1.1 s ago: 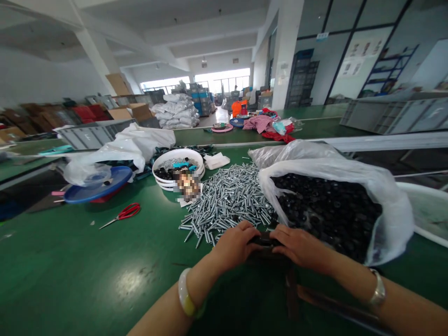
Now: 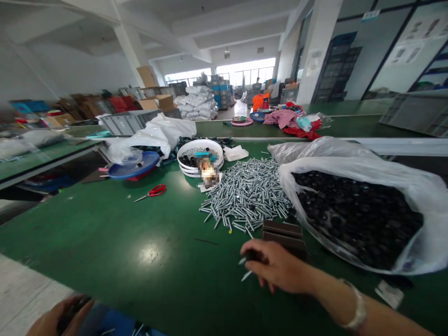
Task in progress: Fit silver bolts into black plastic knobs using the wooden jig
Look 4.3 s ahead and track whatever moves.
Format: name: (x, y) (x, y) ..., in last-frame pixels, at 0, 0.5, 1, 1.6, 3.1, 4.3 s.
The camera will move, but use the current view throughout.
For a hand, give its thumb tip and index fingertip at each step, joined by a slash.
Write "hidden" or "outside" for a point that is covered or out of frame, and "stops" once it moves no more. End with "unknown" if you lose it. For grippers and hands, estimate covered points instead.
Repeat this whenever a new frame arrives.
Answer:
black plastic knob: hidden hidden hidden (277, 208) (269, 201) (262, 207)
handful of black plastic knobs: hidden hidden hidden hidden (351, 206) (337, 207)
right hand: (247, 260)/(241, 251) (248, 259)/(238, 253) (301, 221)/(292, 215) (298, 219)/(290, 217) (351, 211)/(347, 206) (341, 211)/(328, 204)

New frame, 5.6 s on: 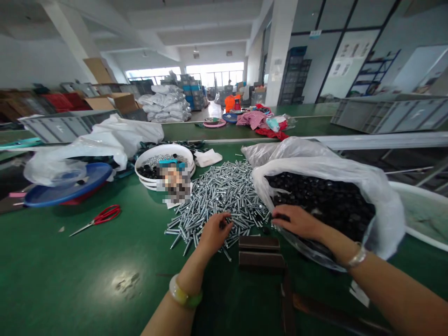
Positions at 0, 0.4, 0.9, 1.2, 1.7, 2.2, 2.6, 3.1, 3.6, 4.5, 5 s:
black plastic knob: (223, 223) (227, 225) (227, 223) (238, 226) (246, 231) (241, 236) (231, 247) (251, 249) stops
silver bolt: hidden hidden (237, 216) (252, 215) (253, 225) (247, 234) (231, 248) (252, 249) stops
handful of black plastic knobs: (281, 218) (271, 231) hidden hidden hidden hidden (266, 235) (266, 235) hidden hidden hidden
black plastic knob: hidden hidden hidden hidden hidden hidden hidden hidden (266, 231) (222, 226) (233, 232)
silver bolt: hidden hidden hidden hidden hidden hidden hidden hidden hidden (237, 216) (237, 229)
left hand: (233, 224)/(232, 217) (234, 226)/(233, 221) (236, 218)/(234, 215) (241, 220)/(241, 213) (258, 240)/(251, 226) (257, 247)/(253, 221) (235, 255)/(237, 241) (257, 259)/(253, 239) (239, 240)/(240, 238) (233, 227)/(228, 223) (242, 237)/(238, 228)
right hand: (277, 216)/(276, 217) (273, 239)/(259, 229) (243, 223)/(233, 211) (255, 218)/(252, 209) (257, 227)/(256, 221) (254, 249)/(246, 236) (285, 229)/(273, 227) (281, 230)/(274, 229) (274, 235)/(267, 230) (243, 219)/(237, 220) (240, 231)/(234, 226)

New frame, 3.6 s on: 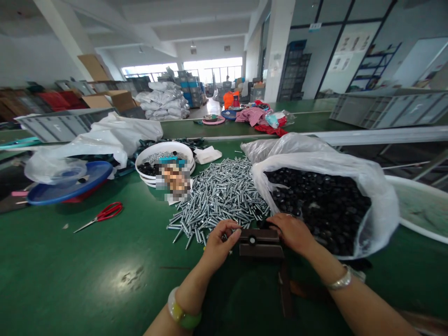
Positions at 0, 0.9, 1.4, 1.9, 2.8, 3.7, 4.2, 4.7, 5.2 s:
black plastic knob: (266, 224) (221, 220) (232, 225) (235, 236) (247, 240) stops
silver bolt: hidden (236, 210) (235, 222) (238, 235) (247, 240) stops
black plastic knob: hidden hidden hidden hidden hidden (235, 222) (218, 224) (230, 227) (230, 229)
silver bolt: hidden hidden hidden hidden hidden hidden (238, 210) (236, 226) (233, 228)
left hand: (239, 232)/(240, 230) (233, 220)/(229, 217) (243, 229)/(239, 221) (253, 244)/(243, 231) (251, 245)/(246, 235) (238, 229)/(239, 215) (223, 218)/(223, 218) (235, 231)/(232, 223) (237, 234)/(236, 226)
right hand: (274, 228)/(267, 224) (243, 213)/(237, 214) (240, 223)/(235, 218) (251, 248)/(242, 231) (284, 231)/(277, 228) (238, 228)/(236, 227) (242, 212)/(239, 213) (237, 225)/(233, 228) (232, 232)/(236, 229)

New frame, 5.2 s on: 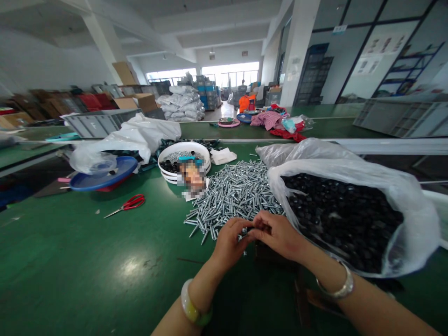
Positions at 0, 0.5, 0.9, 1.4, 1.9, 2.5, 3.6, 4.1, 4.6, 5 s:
black plastic knob: (248, 230) (240, 229) (250, 239) (260, 244) stops
silver bolt: (251, 229) (241, 229) (251, 240) (260, 244) stops
black plastic knob: hidden hidden hidden hidden (271, 228) (233, 221) (247, 220) (256, 227) (274, 237) (308, 256)
silver bolt: hidden hidden hidden hidden hidden (254, 212) (251, 217) (261, 225) (274, 236) (307, 255)
left hand: (255, 234)/(254, 227) (251, 236)/(247, 226) (260, 247)/(257, 238) (265, 250)/(261, 234) (261, 242)/(260, 236) (244, 218)/(243, 213) (255, 226)/(250, 216) (264, 235)/(258, 217) (285, 250)/(279, 225) (334, 279)/(323, 254)
right hand: (251, 232)/(255, 230) (280, 214)/(279, 219) (293, 235)/(294, 241) (296, 239)/(296, 245) (278, 227)/(272, 226) (254, 217)/(251, 213) (255, 213)/(253, 209) (269, 228)/(264, 224) (302, 247)/(293, 230) (322, 271)/(315, 268)

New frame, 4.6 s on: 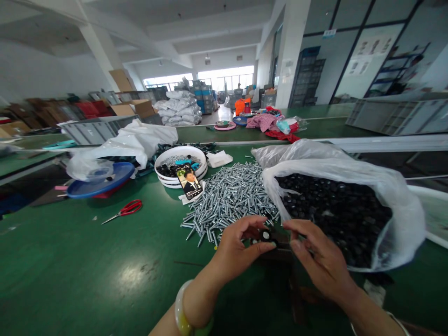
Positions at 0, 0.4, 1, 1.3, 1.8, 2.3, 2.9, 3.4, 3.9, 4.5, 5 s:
black plastic knob: (265, 235) (299, 253) (300, 262) (290, 247) (285, 246) (271, 244) (255, 242) stops
silver bolt: (266, 235) (299, 252) (301, 262) (292, 246) hidden hidden (255, 242) stops
black plastic knob: hidden hidden hidden hidden hidden hidden (270, 214) (273, 203) (262, 208) (246, 215) hidden
black plastic knob: hidden hidden hidden hidden hidden hidden hidden (318, 207) (333, 201) (322, 213) hidden
left hand: (274, 247)/(269, 223) (318, 272)/(310, 249) (325, 278)/(308, 258) (307, 260)/(299, 245) (295, 253)/(293, 241) (283, 247)/(283, 234) (272, 219)/(273, 215) (276, 200)/(281, 201) (305, 216)/(303, 215) (250, 203)/(248, 212) (248, 233)/(250, 240)
right hand: (291, 244)/(282, 227) (310, 267)/(304, 263) (319, 273)/(308, 267) (311, 263)/(305, 250) (318, 262)/(309, 252) (316, 222)/(311, 215) (315, 215)/(306, 212) (323, 209)/(312, 205) (330, 201)/(325, 202) (327, 216)/(320, 212) (293, 237)/(283, 236)

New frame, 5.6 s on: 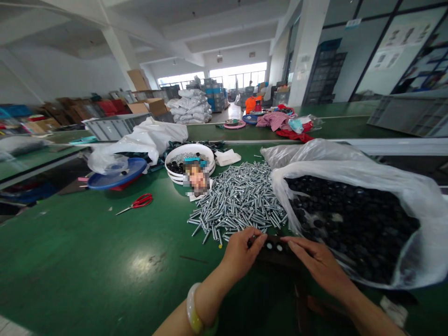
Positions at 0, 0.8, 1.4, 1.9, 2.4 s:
left hand: (263, 236)/(264, 242) (231, 220)/(234, 218) (268, 250)/(268, 240) (274, 250)/(272, 241) (273, 248)/(277, 246)
right hand: (289, 243)/(279, 241) (322, 230)/(314, 224) (292, 249)/(283, 238) (288, 257)/(274, 243) (281, 264)/(274, 242)

